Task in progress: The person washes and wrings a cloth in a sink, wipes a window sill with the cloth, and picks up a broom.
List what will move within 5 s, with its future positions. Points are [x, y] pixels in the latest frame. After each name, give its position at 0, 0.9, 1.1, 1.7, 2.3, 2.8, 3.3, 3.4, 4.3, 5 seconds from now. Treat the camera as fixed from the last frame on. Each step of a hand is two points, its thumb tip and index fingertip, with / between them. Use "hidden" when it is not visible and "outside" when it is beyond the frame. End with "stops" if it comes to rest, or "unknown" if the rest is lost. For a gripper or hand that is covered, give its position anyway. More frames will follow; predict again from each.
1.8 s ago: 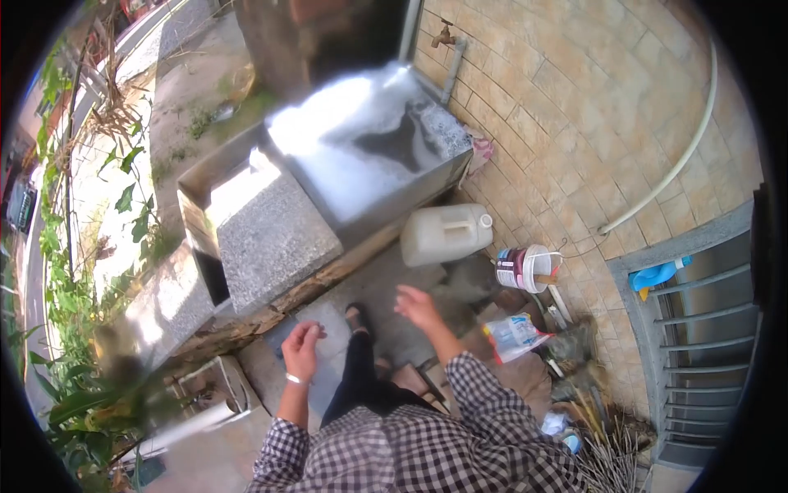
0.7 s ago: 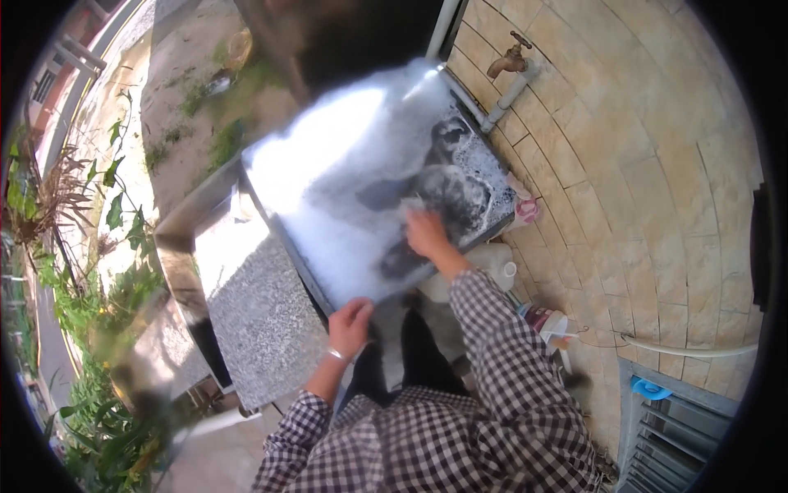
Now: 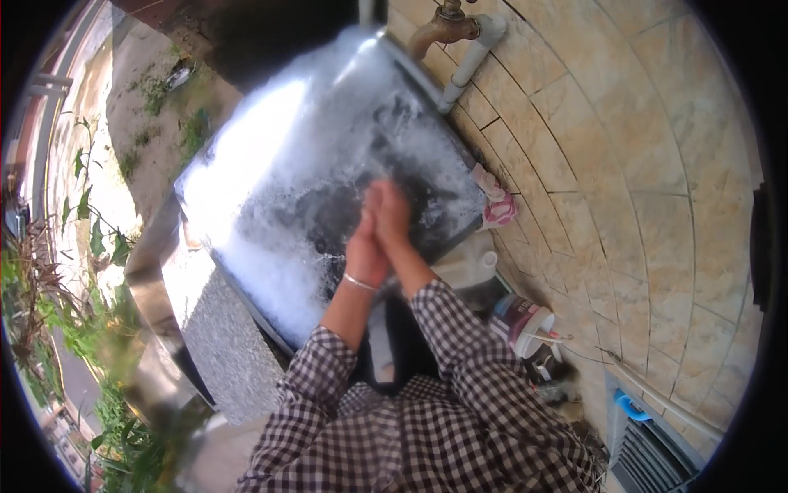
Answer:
pink and grey cloth: [495, 201] [492, 199] [409, 189] [373, 196] [319, 192] [366, 222] [475, 320] [502, 355] [454, 480] [426, 485]
left hand: [354, 211]/[373, 199] [384, 247]/[375, 227] [368, 235]/[365, 226] [343, 197]/[378, 196] [320, 172]/[344, 169] [357, 202]/[355, 186] [447, 309]/[455, 281] [437, 303]/[442, 281] [418, 342]/[423, 335] [344, 334]/[338, 326]
right hand: [354, 204]/[359, 194] [491, 212]/[499, 200] [432, 210]/[437, 196] [366, 219]/[371, 217] [339, 203]/[340, 199] [368, 234]/[380, 206] [491, 317]/[487, 300] [514, 353]/[516, 335] [455, 486]/[461, 477] [429, 492]/[434, 484]

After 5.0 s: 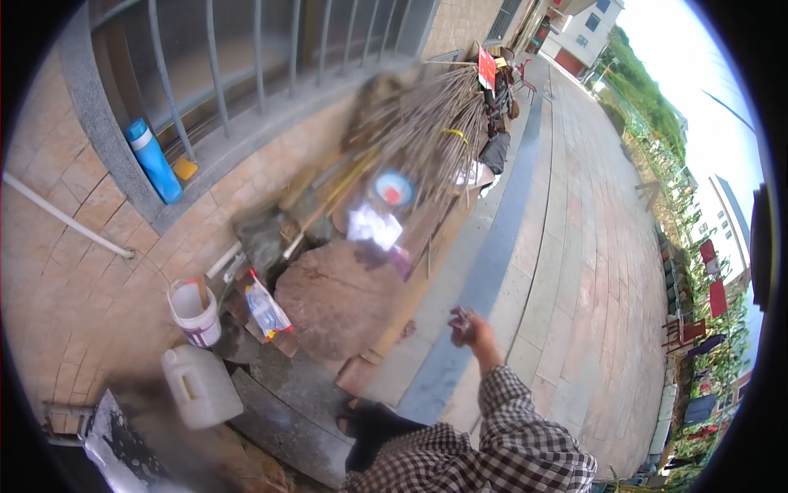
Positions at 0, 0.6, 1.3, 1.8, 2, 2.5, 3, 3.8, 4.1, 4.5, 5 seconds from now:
pink and grey cloth: [462, 327] [487, 289] [561, 318] [550, 316] [563, 283] [574, 217] [571, 184] [567, 149] [566, 145] [568, 129] [565, 121]
left hand: [255, 475]/[255, 478] [322, 391]/[317, 395] [391, 302]/[384, 308] [471, 192]/[468, 194] [477, 193]/[474, 195] [481, 176]/[478, 176] [510, 135]/[508, 137] [515, 108]/[514, 110] [514, 108]/[513, 109] [519, 104]/[518, 105] [524, 88]/[523, 89]
right hand: [475, 316]/[462, 312] [495, 281]/[483, 279] [568, 314]/[561, 309] [558, 311]/[551, 311] [570, 279]/[565, 277] [581, 216]/[578, 213] [573, 181]/[568, 184] [570, 148]/[566, 149] [567, 143]/[564, 145] [570, 128]/[568, 129] [564, 119]/[562, 121]

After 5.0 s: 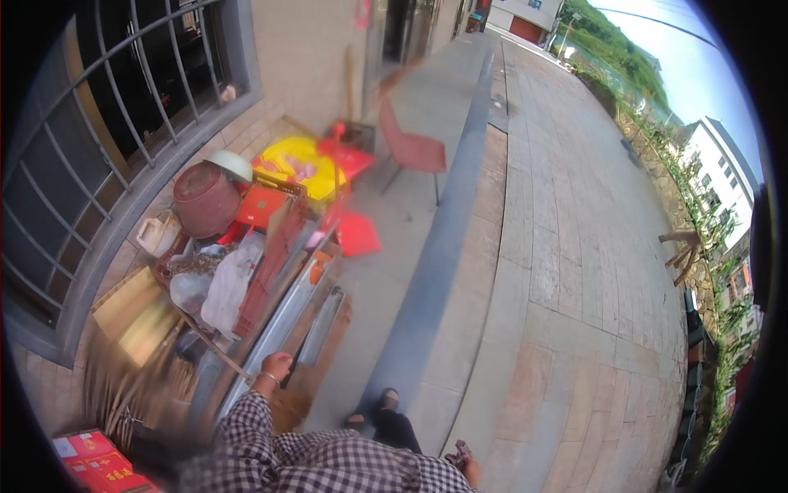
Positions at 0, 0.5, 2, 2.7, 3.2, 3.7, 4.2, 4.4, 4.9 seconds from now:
pink and grey cloth: [459, 457] [496, 346] [474, 195] [431, 177] [382, 158] [324, 140] [291, 133] [293, 129] [303, 132]
crumpled beige and brown rag: [228, 94] [228, 94] [228, 94] [228, 94] [228, 94] [228, 94] [229, 93] [228, 99] [253, 106]
red long-handled dustpan: [357, 234] [357, 234] [357, 194] stops
left hand: [289, 359]/[290, 358] [340, 254]/[335, 252] [374, 127]/[371, 130] [368, 153]/[364, 155] [317, 239]/[318, 247] [295, 157]/[292, 158] [238, 102]/[227, 90] [239, 105]/[227, 96] [265, 105]/[249, 111]
right hand: [460, 450]/[455, 444] [495, 329]/[492, 333] [475, 185]/[468, 189] [421, 166]/[421, 177] [373, 150]/[372, 161] [324, 133]/[318, 141] [293, 126]/[291, 130] [293, 124]/[290, 129] [297, 124]/[294, 137]

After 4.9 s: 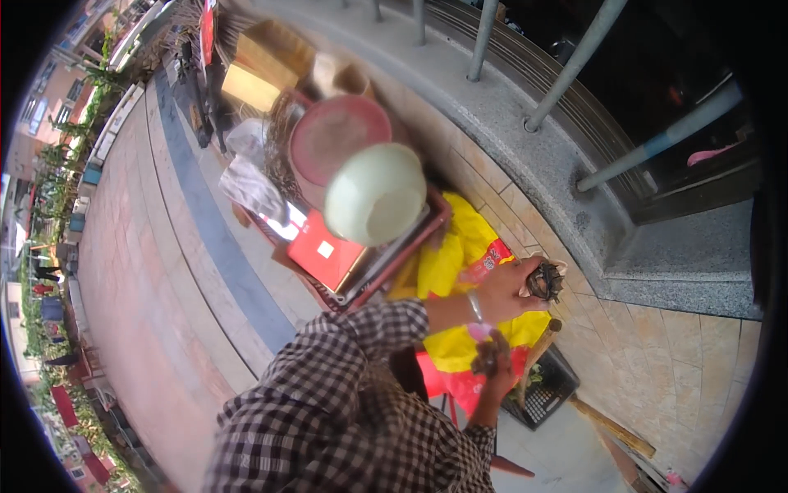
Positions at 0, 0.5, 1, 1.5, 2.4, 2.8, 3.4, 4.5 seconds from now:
pink and grey cloth: [488, 356] [463, 341] [536, 285] [588, 208] [530, 153] [516, 69] [444, 16] [471, 36]
crumpled beige and brown rag: [543, 280] [293, 229] [312, 238] [308, 248] [369, 25] [375, 23] stops
left hand: [545, 307]/[549, 265] [304, 233]/[302, 228] [301, 238]/[298, 229] [295, 249]/[295, 240] [385, 43]/[375, 27] [393, 40]/[389, 29] [400, 41]/[398, 31] [402, 40]/[399, 31]
right hand: [507, 352]/[496, 335] [477, 338]/[471, 322] [541, 293]/[549, 286] [563, 219]/[575, 206] [528, 183]/[533, 166] [528, 68]/[534, 70] [443, 14]/[441, 3] [489, 33]/[477, 26]

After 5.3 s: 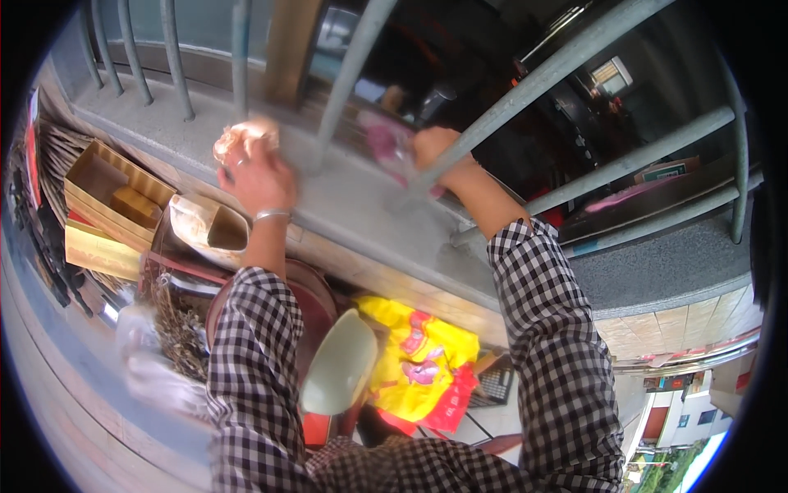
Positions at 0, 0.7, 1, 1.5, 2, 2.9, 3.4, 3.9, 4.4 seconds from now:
pink and grey cloth: [395, 148] [458, 195] [469, 203] [448, 201] [462, 208] [494, 235] [496, 236] [483, 223] [509, 237]
crumpled beige and brown rag: [246, 141] [235, 145] [241, 140] [237, 145] [241, 144] [224, 145] [228, 142] [220, 141] [228, 142]
left hand: [269, 154]/[262, 140] [261, 156]/[255, 142] [261, 154]/[255, 141] [261, 155]/[256, 143] [264, 155]/[258, 143] [246, 153]/[237, 141] [246, 153]/[236, 139] [239, 151]/[229, 137] [249, 153]/[239, 139]
right hand: [418, 156]/[410, 152] [506, 180]/[501, 171] [455, 194]/[453, 180] [444, 166]/[435, 161] [453, 183]/[448, 179] [552, 272]/[551, 263] [505, 208]/[504, 198] [503, 208]/[502, 201] [527, 232]/[531, 219]

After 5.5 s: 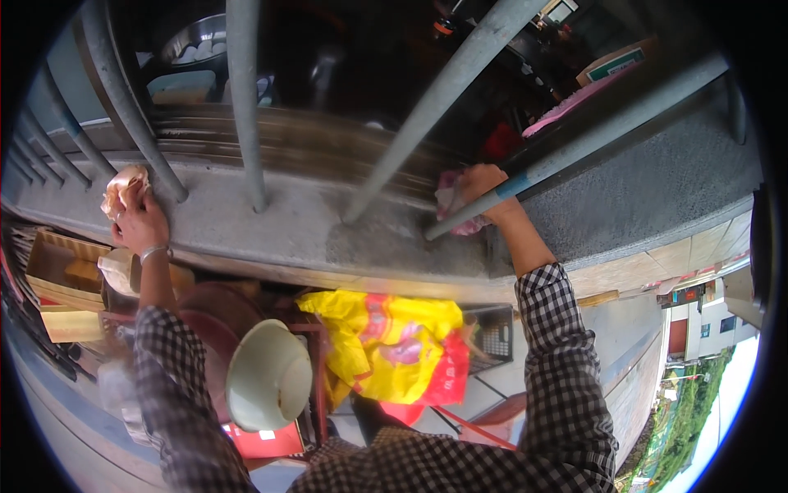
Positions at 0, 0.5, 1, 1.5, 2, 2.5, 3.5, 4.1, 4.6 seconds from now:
pink and grey cloth: [459, 203] [462, 200] [388, 188] [451, 200] [441, 197] [455, 209] [356, 241] [337, 221] [391, 237]
right hand: [462, 186]/[464, 182] [453, 191]/[455, 178] [416, 162]/[398, 155] [462, 197]/[471, 192] [457, 193]/[453, 187] [451, 244]/[464, 222] [337, 279]/[333, 253] [308, 260]/[312, 233] [394, 276]/[399, 260]

